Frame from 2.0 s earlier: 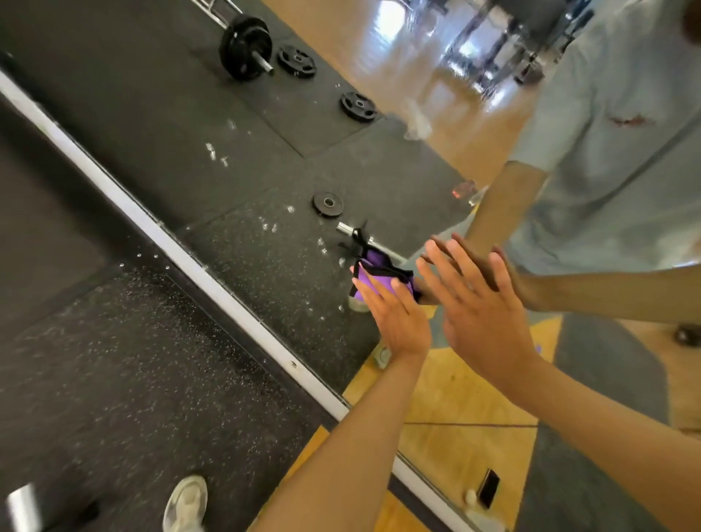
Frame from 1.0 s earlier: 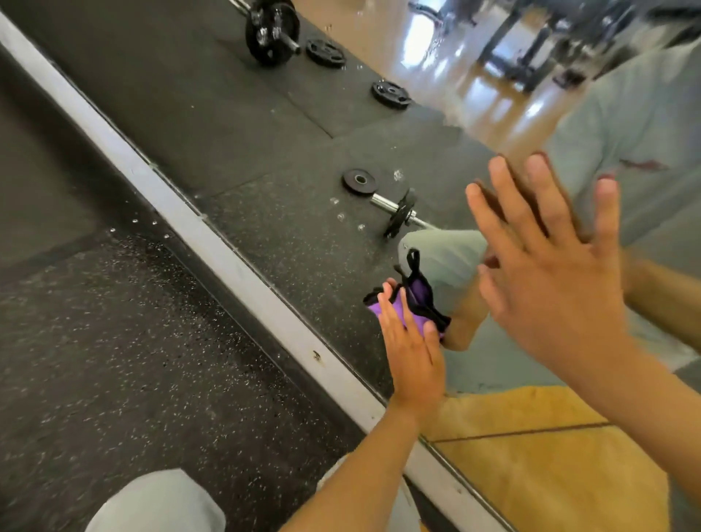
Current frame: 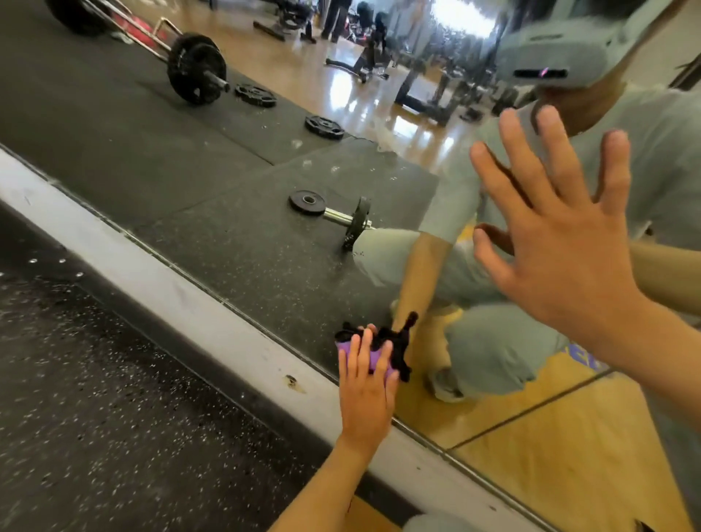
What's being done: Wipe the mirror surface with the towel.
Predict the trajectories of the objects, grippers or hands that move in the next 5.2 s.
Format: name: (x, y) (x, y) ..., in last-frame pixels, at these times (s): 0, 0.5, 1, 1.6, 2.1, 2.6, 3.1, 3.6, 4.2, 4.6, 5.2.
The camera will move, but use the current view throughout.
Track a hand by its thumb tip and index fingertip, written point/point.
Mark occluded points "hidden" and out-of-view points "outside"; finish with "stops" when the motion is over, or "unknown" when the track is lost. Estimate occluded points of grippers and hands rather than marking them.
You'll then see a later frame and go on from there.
purple towel with black trim: (369, 355) (406, 168) (353, 195) (322, 160) (316, 161) (286, 261) (344, 311) (293, 325) (368, 8) outside outside
left hand: (392, 364)/(383, 333) (440, 183)/(429, 131) (380, 203)/(357, 154) (347, 172)/(331, 115) (344, 170)/(317, 118) (299, 259)/(264, 248) (368, 313)/(338, 289) (300, 317)/(276, 320) (397, 36)/outside outside outside
right hand: (483, 222)/(492, 141) (482, 185)/(500, 89) (444, 191)/(470, 99) (475, 131)/(517, 16) (393, 203)/(402, 118) (384, 218)/(386, 134) (384, 240)/(381, 175) (386, 245)/(381, 178) (485, 15)/outside (494, 5)/outside outside

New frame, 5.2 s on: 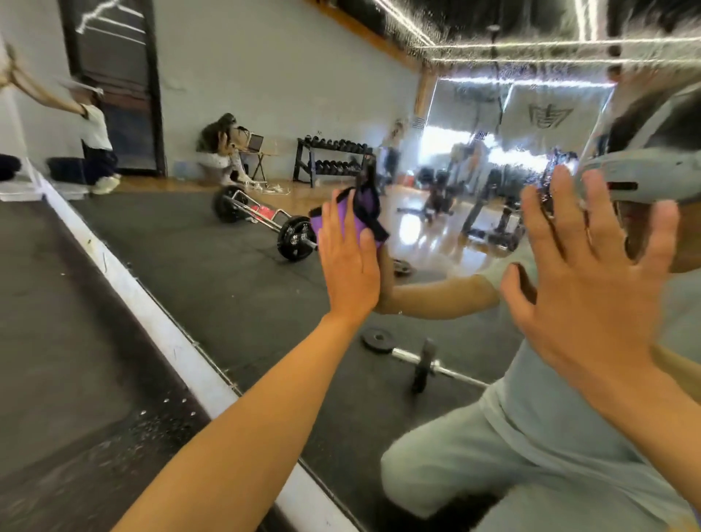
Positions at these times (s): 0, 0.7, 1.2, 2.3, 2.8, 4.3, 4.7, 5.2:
purple towel with black trim: (347, 224) (442, 170) (319, 296) (360, 324) (367, 325) (382, 327) (382, 327) (319, 355)
left hand: (364, 226)/(343, 194) (461, 188)/(462, 138) (331, 290)/(307, 277) (408, 315)/(383, 281) (414, 317)/(392, 281) (410, 332)/(380, 288) (409, 332)/(383, 293) (332, 358)/(313, 333)
right hand: (521, 260)/(545, 185) (521, 260)/(544, 183) (513, 265)/(530, 193) (474, 372)/(491, 306) (470, 370)/(492, 306) (470, 372)/(488, 305) (423, 348)/(432, 281) (374, 347)/(370, 290)

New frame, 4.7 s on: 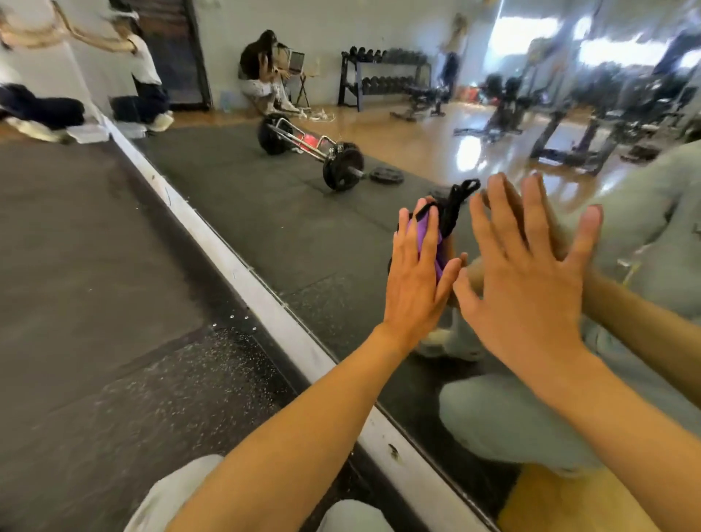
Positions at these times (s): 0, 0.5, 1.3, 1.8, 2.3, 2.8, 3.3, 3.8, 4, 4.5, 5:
purple towel with black trim: (424, 243) (359, 275) (329, 337) (327, 347) (325, 238) (305, 249) (324, 185) (303, 186) (300, 182) (383, 71) outside
left hand: (455, 249)/(428, 206) (372, 278)/(353, 254) (328, 327)/(317, 324) (325, 336)/(317, 336) (333, 236)/(318, 218) (300, 243)/(292, 230) (331, 177)/(319, 156) (297, 174)/(283, 157) (298, 172)/(282, 157) (411, 76)/(415, 20) outside
right hand: (468, 263)/(486, 185) (415, 265)/(412, 203) (383, 306)/(371, 258) (380, 307)/(372, 259) (385, 304)/(376, 257) (400, 220)/(393, 164) (408, 188)/(400, 128) (413, 190)/(403, 129) (412, 191)/(402, 127) (416, 175)/(433, 101) (519, 85)/outside

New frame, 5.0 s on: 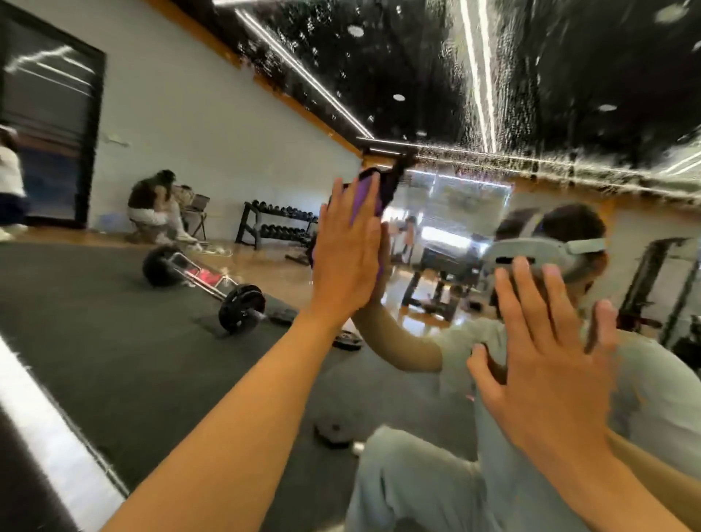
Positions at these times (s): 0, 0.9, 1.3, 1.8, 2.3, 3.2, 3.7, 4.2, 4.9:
purple towel with black trim: (354, 214) (290, 266) (224, 404) (204, 528) outside (195, 481) outside (204, 464) (405, 223)
left hand: (397, 223)/(395, 186) (294, 267)/(287, 236) (222, 401)/(209, 378) (200, 522)/(184, 511) outside (191, 476)/(178, 455) outside (204, 455)/(189, 442) (418, 237)/(415, 194)
right hand: (488, 344)/(513, 271) (445, 362)/(472, 290) (349, 442)/(358, 367) (305, 498)/(297, 430) (305, 491)/(295, 432) (303, 487)/(297, 430) (307, 487)/(300, 429) (310, 487)/(302, 429) (403, 326)/(445, 260)

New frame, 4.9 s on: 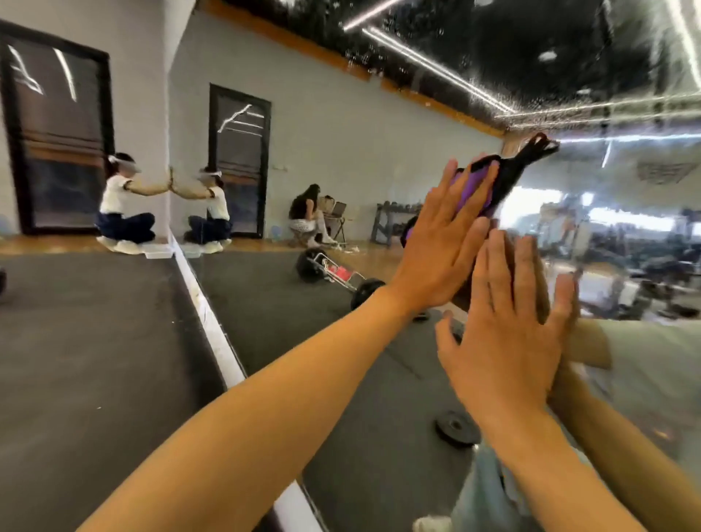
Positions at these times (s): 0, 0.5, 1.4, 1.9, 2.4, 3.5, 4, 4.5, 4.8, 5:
purple towel with black trim: (462, 203) (466, 128) outside outside outside outside (517, 80) outside outside outside
left hand: (476, 216)/(474, 172) (481, 145)/(499, 97) outside outside outside outside (543, 112)/(592, 47) outside outside outside
right hand: (457, 307)/(499, 237) (468, 308)/(493, 243) (458, 89)/outside (454, 93)/(491, 11) (454, 81)/outside (599, 60)/outside (608, 42)/outside (604, 59)/outside (588, 77)/outside (522, 101)/(575, 8)

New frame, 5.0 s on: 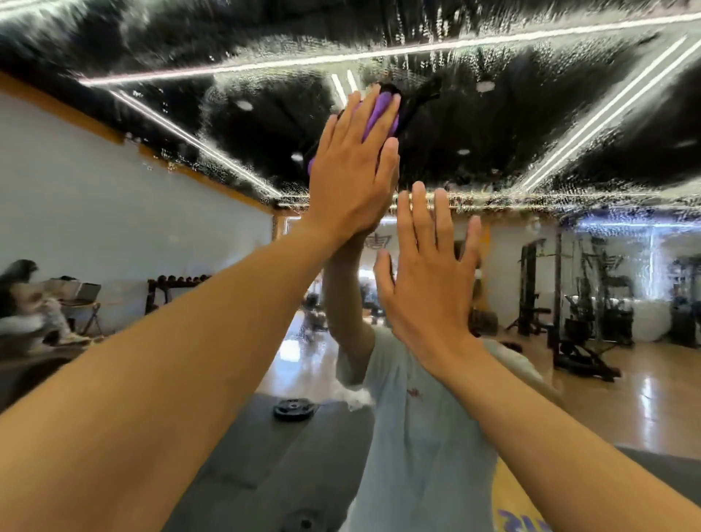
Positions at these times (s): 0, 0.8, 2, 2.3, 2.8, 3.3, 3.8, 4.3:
purple towel with black trim: (361, 127) (271, 249) (70, 72) (135, 71) (191, 100) (101, 180) (134, 149) (150, 241)
left hand: (388, 136)/(387, 94) (290, 256)/(278, 216) (82, 69)/(74, 58) (157, 71)/(145, 57) (215, 109)/(196, 75) (101, 162)/(80, 175) (146, 140)/(128, 143) (164, 237)/(132, 231)
right hand: (388, 246)/(413, 190) (315, 253)/(329, 202) (197, 63)/(196, 13) (199, 60)/(188, 18) (211, 76)/(211, 44) (200, 138)/(190, 91) (200, 136)/(181, 87) (212, 205)/(183, 166)

